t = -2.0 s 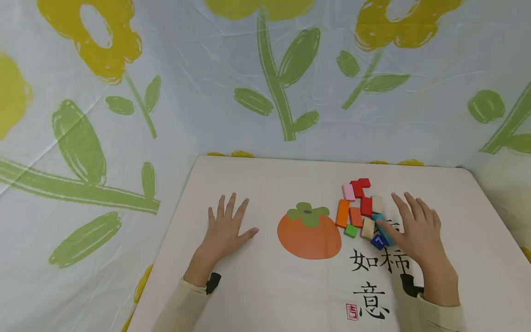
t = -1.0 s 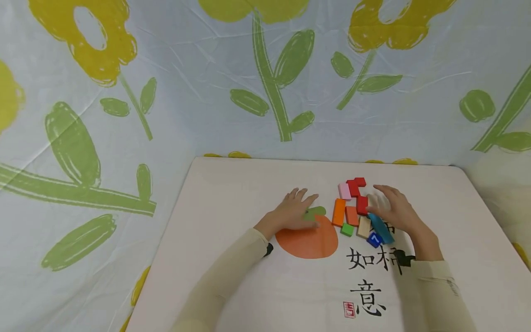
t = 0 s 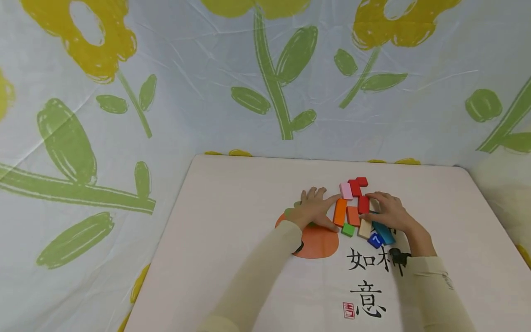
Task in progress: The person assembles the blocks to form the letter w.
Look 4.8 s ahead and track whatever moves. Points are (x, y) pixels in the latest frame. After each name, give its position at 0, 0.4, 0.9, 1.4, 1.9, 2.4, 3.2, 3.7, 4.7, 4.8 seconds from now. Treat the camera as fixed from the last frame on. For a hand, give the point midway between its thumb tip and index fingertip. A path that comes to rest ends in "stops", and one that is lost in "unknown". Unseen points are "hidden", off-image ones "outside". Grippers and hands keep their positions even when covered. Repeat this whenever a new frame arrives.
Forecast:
long orange block: (340, 212) (340, 213) (339, 212) (340, 213) (333, 214) (290, 210) (239, 213) stops
red rectangular block: (363, 205) (364, 205) (363, 204) (362, 205) (363, 204) (349, 195) (305, 189) (276, 187) (232, 189) (229, 190)
left hand: (342, 213) (343, 212) (342, 214) (342, 214) (336, 215) (292, 212) (239, 215) (238, 216) (234, 212) (233, 211)
right hand: (367, 207) (366, 205) (366, 205) (367, 206) (367, 204) (354, 197) (309, 190) (280, 188) (234, 189) (232, 191)

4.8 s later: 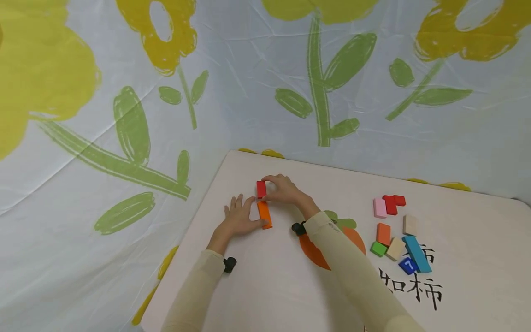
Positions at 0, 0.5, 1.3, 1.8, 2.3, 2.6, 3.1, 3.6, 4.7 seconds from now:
right hand: (263, 190) (263, 192) (265, 191) (263, 190) (271, 187) (292, 191) (330, 212) (365, 233) (391, 255)

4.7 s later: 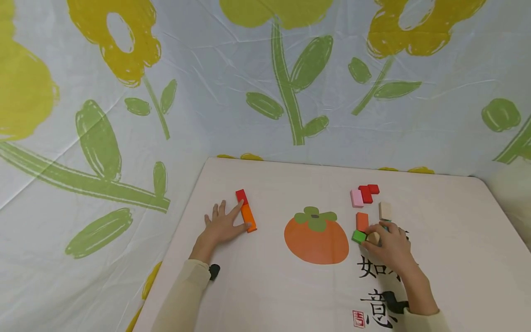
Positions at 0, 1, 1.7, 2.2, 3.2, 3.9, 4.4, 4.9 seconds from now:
small green block: (358, 237) (357, 237) (325, 226) (289, 224) (261, 234) stops
right hand: (368, 241) (365, 243) (332, 230) (295, 228) (266, 236) stops

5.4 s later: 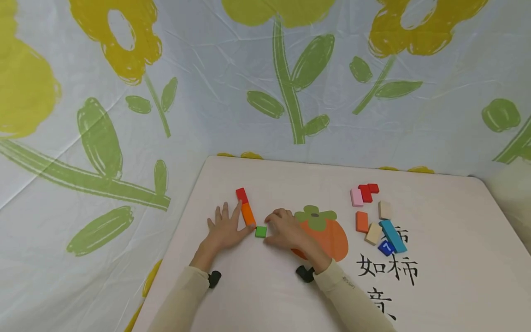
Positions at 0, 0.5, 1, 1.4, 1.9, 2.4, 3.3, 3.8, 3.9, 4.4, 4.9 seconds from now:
red rectangular block: (365, 194) (365, 194) (365, 194) (365, 194) (365, 194) (365, 193) (361, 191) (329, 200) (322, 203) (292, 214) (277, 218)
right hand: (267, 233) (285, 228) (316, 224) (347, 212) (367, 191) (368, 193) (363, 193) (332, 202) (325, 205) (294, 216) (278, 221)

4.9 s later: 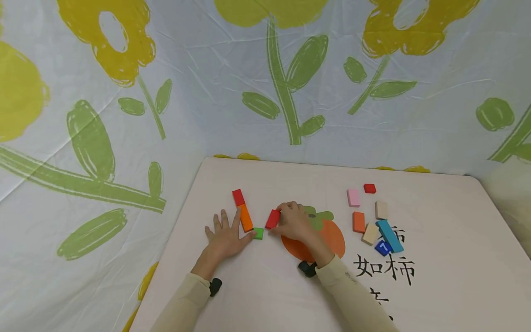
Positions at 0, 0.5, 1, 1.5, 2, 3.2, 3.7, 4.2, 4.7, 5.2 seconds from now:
right hand: (275, 223) (273, 225) (272, 225) (273, 225) (273, 225) (319, 218) (352, 214) (362, 222) unknown

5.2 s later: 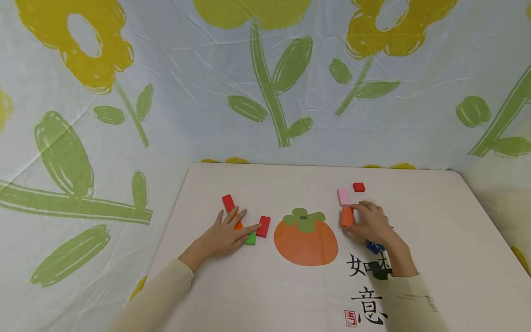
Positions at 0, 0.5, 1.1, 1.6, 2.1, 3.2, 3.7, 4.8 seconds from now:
short coral-orange block: (347, 217) (312, 205) (274, 204) (269, 207) stops
left hand: (254, 233) (253, 233) (254, 234) (253, 233) (253, 233) (254, 231) (261, 223) (265, 222)
right hand: (349, 219) (315, 207) (275, 207) (270, 209) (271, 208) (271, 207) (285, 206) (333, 205)

